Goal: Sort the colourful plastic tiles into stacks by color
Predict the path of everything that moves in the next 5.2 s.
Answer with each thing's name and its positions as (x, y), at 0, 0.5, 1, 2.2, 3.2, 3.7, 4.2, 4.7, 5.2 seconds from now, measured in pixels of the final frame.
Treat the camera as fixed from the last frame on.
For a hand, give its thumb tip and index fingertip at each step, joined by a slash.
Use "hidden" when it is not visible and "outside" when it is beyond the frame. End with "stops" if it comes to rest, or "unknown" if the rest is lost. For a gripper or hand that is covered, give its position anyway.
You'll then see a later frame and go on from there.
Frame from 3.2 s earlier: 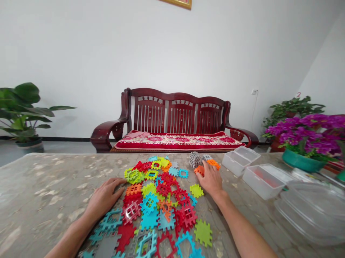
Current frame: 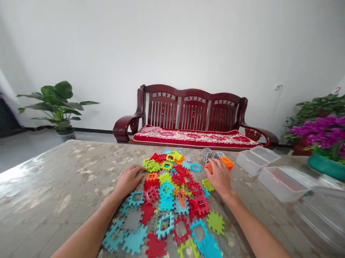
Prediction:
orange lattice tile: (153, 176) (153, 176) (153, 177) (204, 178) (211, 167) (227, 161) stops
right hand: (207, 168)/(208, 160) (175, 185)/(169, 178) (150, 181)/(152, 179) (207, 182)/(205, 174) (212, 169)/(215, 160) (225, 162)/(232, 156) (225, 162)/(229, 155) (227, 163)/(236, 157) (194, 175)/(190, 176)

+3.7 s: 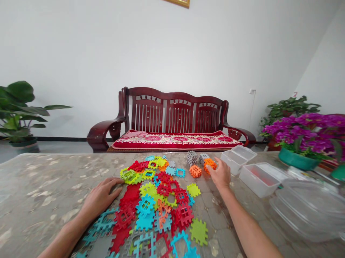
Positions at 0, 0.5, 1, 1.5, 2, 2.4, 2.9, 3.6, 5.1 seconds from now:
left hand: (121, 188)/(124, 182) (121, 188)/(124, 183) (121, 187)/(124, 182) (121, 189)/(125, 182) (148, 159)/(148, 157) (167, 161)/(164, 156) (163, 166)/(163, 166) (127, 180)/(130, 176) (104, 188)/(109, 183)
right hand: (209, 165)/(215, 158) (208, 164)/(212, 157) (211, 166)/(219, 158) (177, 182)/(173, 184) (178, 189)/(175, 186) (177, 189)/(175, 186) (177, 188)/(175, 187) (181, 184)/(176, 183) (178, 182)/(181, 177)

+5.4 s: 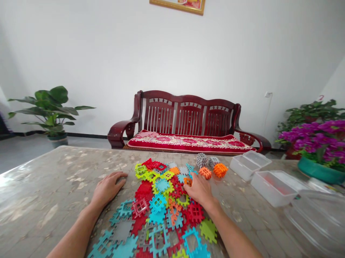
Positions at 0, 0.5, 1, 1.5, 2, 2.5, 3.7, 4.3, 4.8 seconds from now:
orange frame tile: (188, 181) (202, 167) (224, 166) (222, 168) (221, 167) (221, 167) (221, 167) (221, 167) hidden
solid orange tile: (175, 171) (175, 171) (175, 171) (175, 171) (175, 171) (172, 169) (194, 178) (196, 177) (224, 164)
right hand: (187, 184)/(190, 176) (202, 173)/(204, 161) (225, 169)/(228, 159) (221, 171)/(229, 162) (202, 168)/(199, 163) (171, 170)/(177, 168) (194, 181)/(191, 172) (197, 182)/(196, 172) (224, 165)/(229, 158)

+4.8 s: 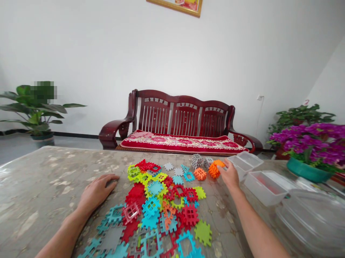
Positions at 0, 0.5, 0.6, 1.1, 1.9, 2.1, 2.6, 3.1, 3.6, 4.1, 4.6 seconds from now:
orange window tile: hidden hidden hidden hidden (173, 183) (174, 180) (180, 178) (191, 187) (198, 177) (218, 164) (216, 167)
pile of mixed-colour plastic tiles: (156, 206) (156, 206) (156, 206) (151, 210) stops
right hand: (219, 166)/(224, 159) (199, 190)/(196, 184) (194, 194)/(191, 186) (181, 187)/(174, 178) (182, 175)/(177, 170) (176, 184)/(169, 177) (185, 180)/(179, 181) (195, 193)/(190, 182) (198, 184)/(198, 173) (220, 165)/(223, 160) (169, 194)/(169, 177)

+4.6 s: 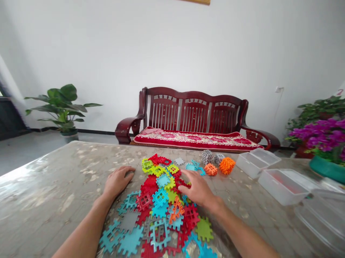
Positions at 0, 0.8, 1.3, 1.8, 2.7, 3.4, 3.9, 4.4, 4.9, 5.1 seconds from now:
pile of mixed-colour plastic tiles: (163, 201) (164, 205) (171, 211) (167, 199) (170, 194) (169, 189) (170, 188) (169, 189) (166, 187) (167, 187)
left hand: (132, 174)/(135, 170) (137, 175)/(140, 172) (165, 223)/(168, 189) outside/(181, 230) (160, 209)/(163, 185) (159, 218)/(170, 194) (166, 226)/(173, 202) (166, 189)/(169, 177) (136, 235)/(144, 185) (131, 231)/(138, 198)
right hand: (181, 187)/(181, 171) (185, 176)/(183, 170) outside/(191, 207) (188, 240)/(185, 205) (177, 213)/(180, 180) (178, 223)/(175, 188) (182, 213)/(174, 188) (170, 186)/(169, 173) (193, 183)/(191, 169) (197, 196)/(198, 175)

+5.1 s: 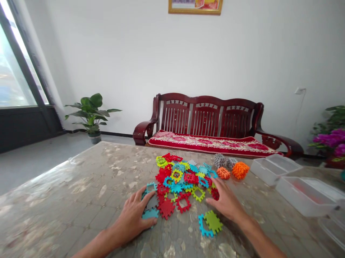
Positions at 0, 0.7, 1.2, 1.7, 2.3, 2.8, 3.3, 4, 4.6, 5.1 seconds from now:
left hand: (152, 221)/(156, 193) (170, 166)/(172, 166) (174, 157)/(171, 156) (170, 156)/(168, 163) (186, 156)/(186, 161) (175, 238)/(185, 197) (171, 191)/(175, 175) (160, 171)/(161, 166) (161, 173)/(163, 168) (160, 170)/(163, 170)
right hand: (209, 196)/(210, 177) (203, 174)/(200, 171) (203, 179)/(202, 174) (204, 177)/(200, 175) (204, 176)/(200, 177) (205, 176)/(203, 173) (203, 177)/(202, 173) (207, 177)/(203, 176) (210, 175)/(204, 176) (220, 175)/(220, 168)

